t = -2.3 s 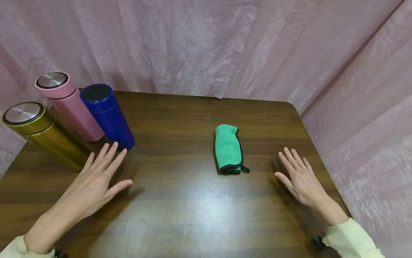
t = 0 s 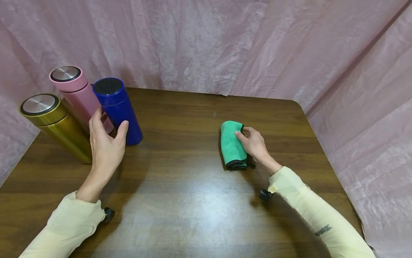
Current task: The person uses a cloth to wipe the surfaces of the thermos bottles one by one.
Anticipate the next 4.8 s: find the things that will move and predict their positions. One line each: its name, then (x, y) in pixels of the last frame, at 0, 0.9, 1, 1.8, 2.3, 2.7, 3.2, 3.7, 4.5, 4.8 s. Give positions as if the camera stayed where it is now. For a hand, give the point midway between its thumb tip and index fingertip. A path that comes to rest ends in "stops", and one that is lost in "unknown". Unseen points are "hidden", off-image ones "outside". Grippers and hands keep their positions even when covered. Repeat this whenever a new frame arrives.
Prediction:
blue thermos bottle: (120, 113) (120, 113) (120, 113) (120, 113) (120, 111) (127, 112) (152, 119) (179, 124) (204, 133) (206, 133)
green cloth with black trim: (233, 145) (227, 147) (227, 149) (238, 147) (245, 148) (248, 147) (251, 147) (252, 145) (258, 140) (262, 132)
left hand: (114, 113) (114, 113) (114, 113) (115, 113) (117, 109) (125, 110) (148, 117) (175, 124) (199, 132) (202, 134)
right hand: (238, 129) (228, 133) (228, 133) (239, 132) (246, 133) (250, 132) (252, 131) (253, 129) (262, 122) (266, 112)

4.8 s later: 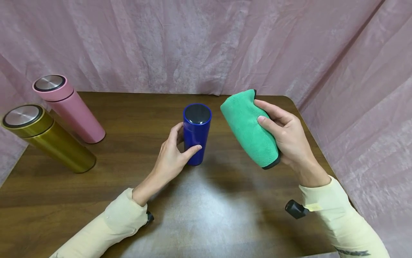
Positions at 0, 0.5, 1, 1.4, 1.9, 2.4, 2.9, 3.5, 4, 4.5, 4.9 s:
green cloth with black trim: (250, 129) (224, 126) (228, 132) (223, 130) (217, 118) (225, 116) (234, 124) (224, 123) (218, 117) (223, 114) (232, 120)
right hand: (253, 109) (226, 107) (223, 116) (218, 114) (211, 102) (219, 100) (226, 108) (217, 107) (211, 102) (216, 98) (225, 104)

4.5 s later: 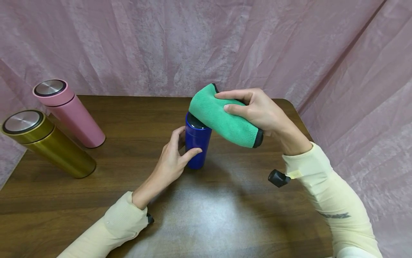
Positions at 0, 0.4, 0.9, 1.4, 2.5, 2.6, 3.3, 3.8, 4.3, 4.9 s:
green cloth with black trim: (225, 118) (234, 124) (234, 129) (221, 126) (219, 110) (222, 109) (224, 114) (224, 130) (223, 146) (219, 162)
right hand: (218, 102) (227, 108) (224, 114) (213, 112) (211, 97) (214, 95) (220, 100) (215, 117) (212, 131) (209, 146)

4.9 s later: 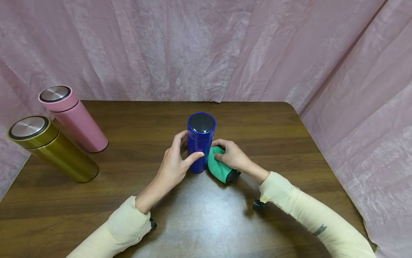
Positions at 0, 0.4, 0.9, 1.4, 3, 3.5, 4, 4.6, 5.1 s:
blue thermos bottle: (200, 143) (201, 143) (200, 142) (200, 143) (200, 142) (200, 142) (199, 139) (196, 135) (195, 133)
green cloth with black trim: (221, 165) (221, 164) (228, 152) (230, 131) (220, 165) (221, 165) (234, 136) (219, 126) (215, 128)
left hand: (194, 142) (195, 142) (194, 142) (194, 142) (194, 142) (195, 142) (194, 137) (192, 129) (192, 128)
right hand: (210, 149) (211, 148) (215, 134) (225, 117) (211, 150) (213, 150) (234, 126) (222, 118) (216, 120)

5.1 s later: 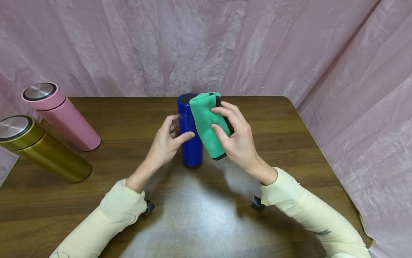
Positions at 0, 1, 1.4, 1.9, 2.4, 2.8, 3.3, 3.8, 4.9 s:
green cloth with black trim: (210, 125) (207, 152) (210, 170) (219, 167) (224, 135) (217, 128) (212, 139) (211, 147) (211, 173)
left hand: (187, 125) (183, 121) (182, 121) (187, 122) (187, 123) (188, 123) (186, 122) (185, 122) (180, 119)
right hand: (210, 117) (205, 145) (207, 161) (212, 156) (221, 122) (217, 116) (209, 128) (208, 137) (206, 163)

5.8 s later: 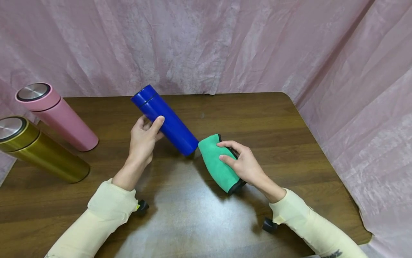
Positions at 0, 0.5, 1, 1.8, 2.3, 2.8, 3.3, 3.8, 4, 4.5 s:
green cloth with black trim: (220, 163) (216, 158) (211, 153) (212, 151) (205, 167) (206, 170) (207, 160) (214, 146) (215, 145) (213, 153)
right hand: (216, 151) (218, 146) (213, 142) (214, 139) (207, 153) (208, 156) (210, 150) (217, 136) (218, 135) (215, 143)

